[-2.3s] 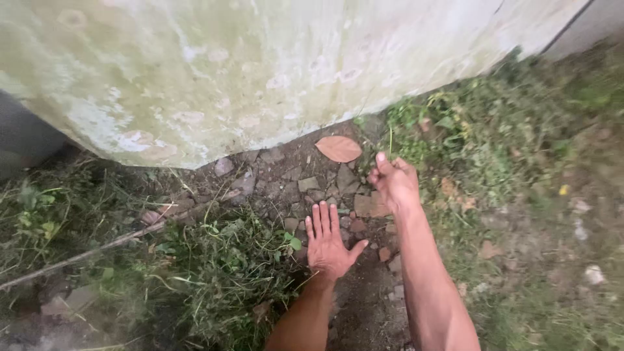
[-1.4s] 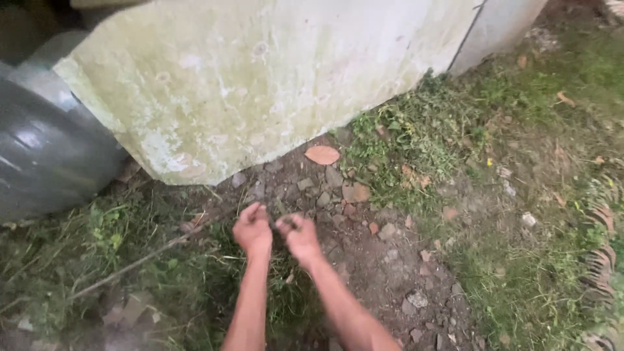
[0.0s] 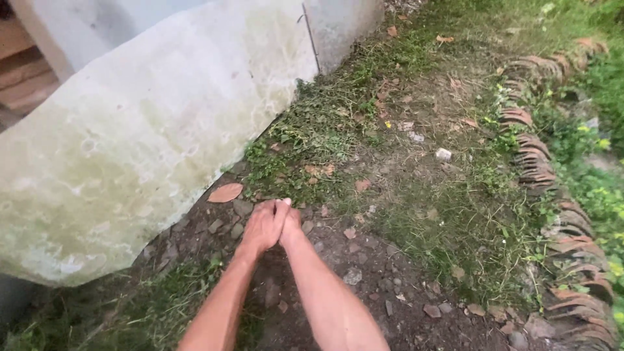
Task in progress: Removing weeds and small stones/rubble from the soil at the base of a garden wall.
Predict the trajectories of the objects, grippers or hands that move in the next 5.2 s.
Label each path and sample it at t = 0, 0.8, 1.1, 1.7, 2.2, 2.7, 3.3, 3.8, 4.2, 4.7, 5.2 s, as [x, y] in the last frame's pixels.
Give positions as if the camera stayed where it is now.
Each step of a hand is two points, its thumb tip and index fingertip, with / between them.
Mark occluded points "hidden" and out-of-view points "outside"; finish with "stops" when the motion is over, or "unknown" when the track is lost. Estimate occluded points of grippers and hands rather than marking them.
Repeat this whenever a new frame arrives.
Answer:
left hand: [285, 199]/[275, 200] [330, 202]/[313, 188] [335, 203]/[316, 188] [379, 198]/[365, 188] [390, 198]/[377, 190] [378, 188]/[365, 182] [309, 200]/[295, 196] [293, 237]/[266, 231] stops
right hand: [279, 199]/[273, 204] [345, 201]/[336, 208] [383, 214]/[369, 218] [391, 203]/[375, 204] [394, 199]/[380, 193] [381, 190]/[369, 190] [364, 177]/[352, 179] [353, 207]/[347, 207] [321, 235]/[323, 230] [306, 224]/[312, 216] [316, 207]/[317, 208]

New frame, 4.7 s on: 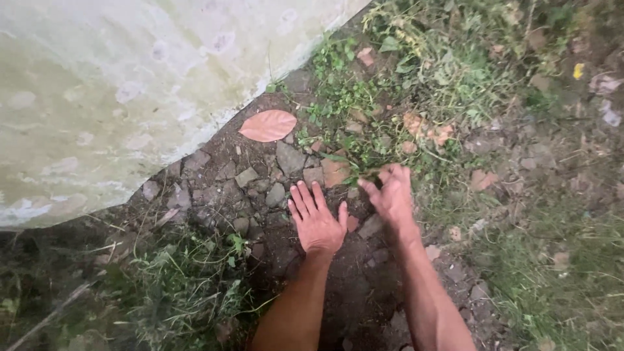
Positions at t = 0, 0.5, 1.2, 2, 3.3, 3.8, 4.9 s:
bunch of green grass and leafy weeds: [361, 168] [361, 168] [361, 168] [361, 171] [356, 179] [368, 170] [378, 189]
right hand: [362, 183]/[373, 172] [387, 171]/[388, 169] [363, 190]/[376, 174] [366, 185]/[370, 168] [356, 190]/[361, 173] [371, 181]/[367, 172] [368, 203]/[369, 182]

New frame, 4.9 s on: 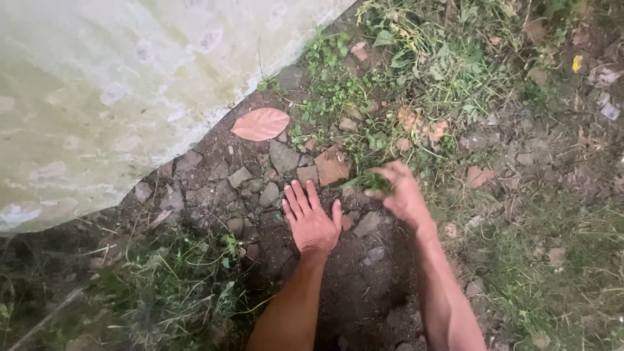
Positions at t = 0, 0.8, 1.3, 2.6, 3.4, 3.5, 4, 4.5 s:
bunch of green grass and leafy weeds: [375, 181] [372, 178] [357, 178] [356, 175] [348, 183] [348, 182] [396, 152] [393, 181]
right hand: [366, 195]/[367, 174] [367, 182]/[365, 176] [375, 191]/[370, 179] [367, 195]/[374, 193] [363, 191]/[360, 178] [359, 179]/[357, 178] [385, 161]/[386, 153] [378, 185]/[379, 172]

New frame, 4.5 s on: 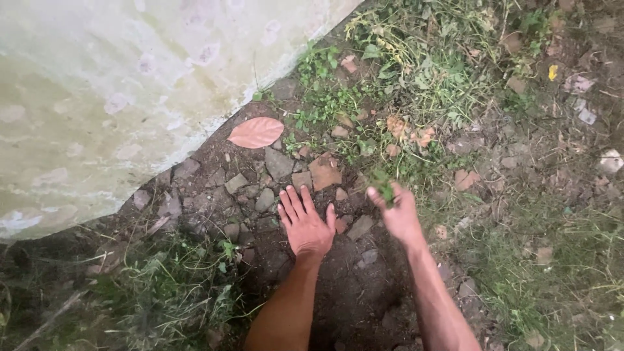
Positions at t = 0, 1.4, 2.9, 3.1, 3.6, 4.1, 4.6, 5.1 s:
bunch of green grass and leafy weeds: [383, 187] [205, 253] stops
small clump of weeds with soil: hidden hidden hidden hidden hidden hidden [410, 171] [379, 181]
right hand: [369, 191]/[370, 179] [278, 201]/[275, 194] [380, 180]/[384, 180] [383, 182]/[385, 181] [376, 181]/[383, 180] [382, 184]/[386, 183] [403, 175]/[404, 178] [376, 183]/[373, 176]

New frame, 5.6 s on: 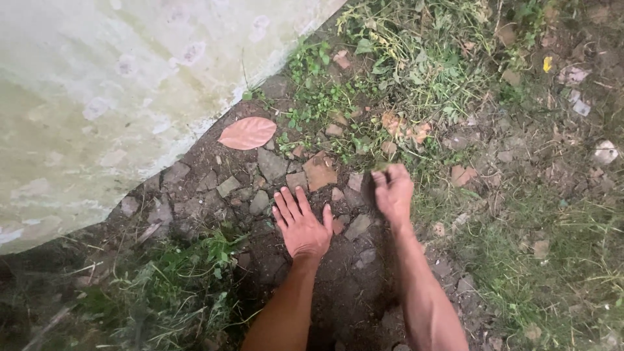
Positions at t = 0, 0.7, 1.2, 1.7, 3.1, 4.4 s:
small clump of weeds with soil: [381, 169] [371, 173] [398, 161] [364, 169] [379, 161] [388, 170]
right hand: [379, 171]/[378, 174] [363, 178]/[365, 163] [386, 163]/[383, 162] [357, 171]/[363, 161] [378, 161]/[378, 151] [378, 168]/[377, 165]

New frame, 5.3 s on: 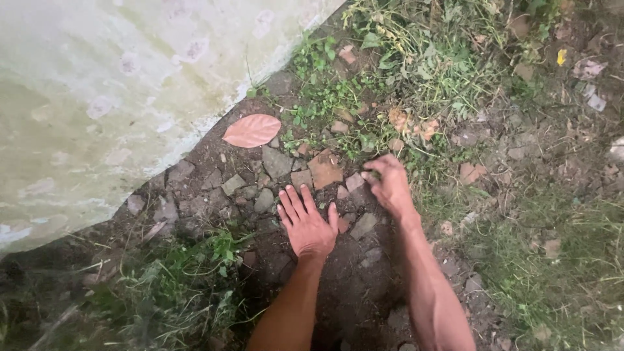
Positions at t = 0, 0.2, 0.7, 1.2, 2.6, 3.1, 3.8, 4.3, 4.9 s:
small clump of weeds with soil: [372, 174] [365, 172] [390, 174] [402, 157] [385, 167] [407, 159] [385, 165] [381, 163] [361, 160]
right hand: [367, 175]/[366, 169] [372, 174]/[365, 170] [376, 171]/[376, 170] [393, 158]/[399, 151] [374, 171]/[382, 161] [396, 158]/[395, 158] [385, 162]/[383, 162] [377, 162]/[381, 160] [356, 158]/[357, 155]

